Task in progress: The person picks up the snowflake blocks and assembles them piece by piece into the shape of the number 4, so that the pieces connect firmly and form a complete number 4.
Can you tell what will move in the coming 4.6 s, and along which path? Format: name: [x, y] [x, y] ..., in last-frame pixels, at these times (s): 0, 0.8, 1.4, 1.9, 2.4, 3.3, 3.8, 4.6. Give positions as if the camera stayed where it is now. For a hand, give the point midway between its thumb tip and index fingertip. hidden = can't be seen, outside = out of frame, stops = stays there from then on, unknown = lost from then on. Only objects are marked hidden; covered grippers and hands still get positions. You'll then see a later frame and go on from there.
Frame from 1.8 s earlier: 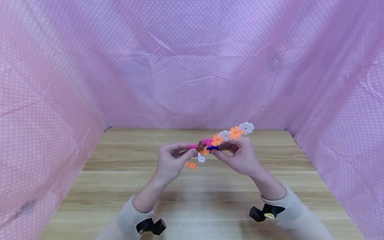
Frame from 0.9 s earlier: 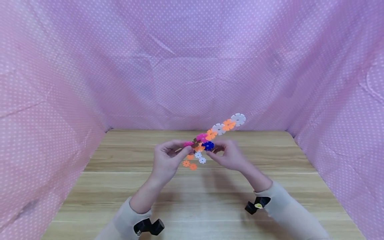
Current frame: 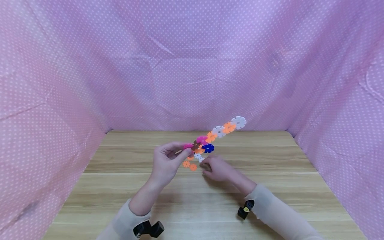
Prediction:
white snowflake block: [202, 161] [207, 166] [213, 165] [219, 152] [219, 148] [221, 151] [219, 152] [220, 154]
right hand: [200, 170] [204, 168] [211, 166] [217, 153] [219, 146] [220, 148] stops

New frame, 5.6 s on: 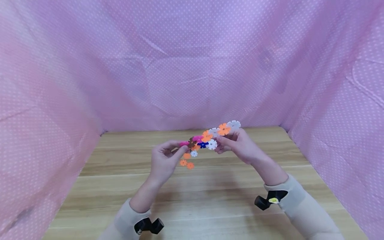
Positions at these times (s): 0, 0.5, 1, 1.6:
multicolored snowflake block assembly: [202, 139] [200, 138] [200, 139] [196, 132]
right hand: [214, 141] [211, 142] [204, 152] [192, 156]

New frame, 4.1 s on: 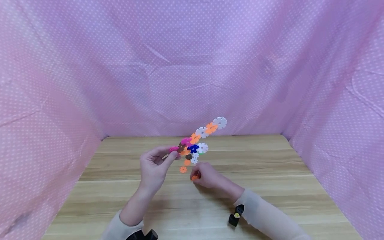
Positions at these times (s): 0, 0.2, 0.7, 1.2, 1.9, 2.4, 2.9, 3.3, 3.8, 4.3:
orange snowflake block: [194, 178] [198, 170] [208, 153] [215, 144] stops
right hand: [191, 181] [194, 172] [206, 155] [213, 146] stops

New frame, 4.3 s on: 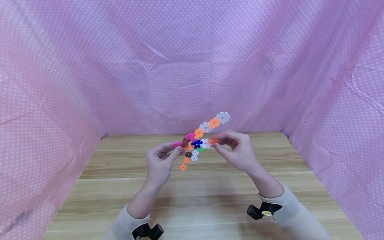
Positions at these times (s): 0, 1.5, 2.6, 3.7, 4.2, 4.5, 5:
orange snowflake block: [182, 167] [182, 167] [183, 169] [194, 165] [205, 152] [209, 148] [218, 140]
right hand: [212, 144] [187, 163] [182, 172] [191, 167] [204, 154] [213, 141] [218, 138]

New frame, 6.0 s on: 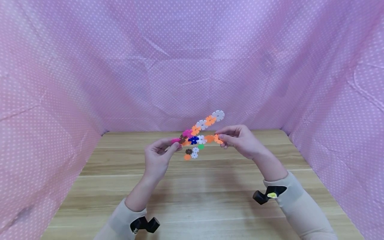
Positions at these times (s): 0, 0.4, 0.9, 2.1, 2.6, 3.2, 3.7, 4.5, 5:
right hand: [217, 137] [217, 139] [217, 140] [217, 136] [213, 136] [205, 140] [200, 151] [198, 153] [203, 154]

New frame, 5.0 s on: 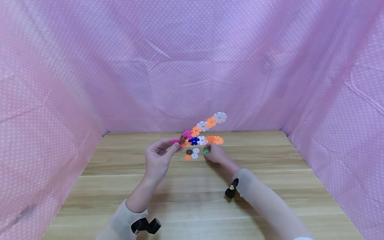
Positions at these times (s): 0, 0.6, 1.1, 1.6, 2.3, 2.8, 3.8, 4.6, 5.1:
green snowflake block: [206, 151] [214, 146] [216, 144] [224, 135] [227, 137] [224, 137] [223, 136] [224, 140] [222, 141]
left hand: [176, 144] [177, 144] [176, 143] [175, 143] [176, 143] [176, 142] [179, 139] [191, 142] [191, 143]
right hand: [203, 154] [212, 149] [217, 142] [222, 137] [227, 138] [225, 138] [221, 136] [222, 141] [220, 143]

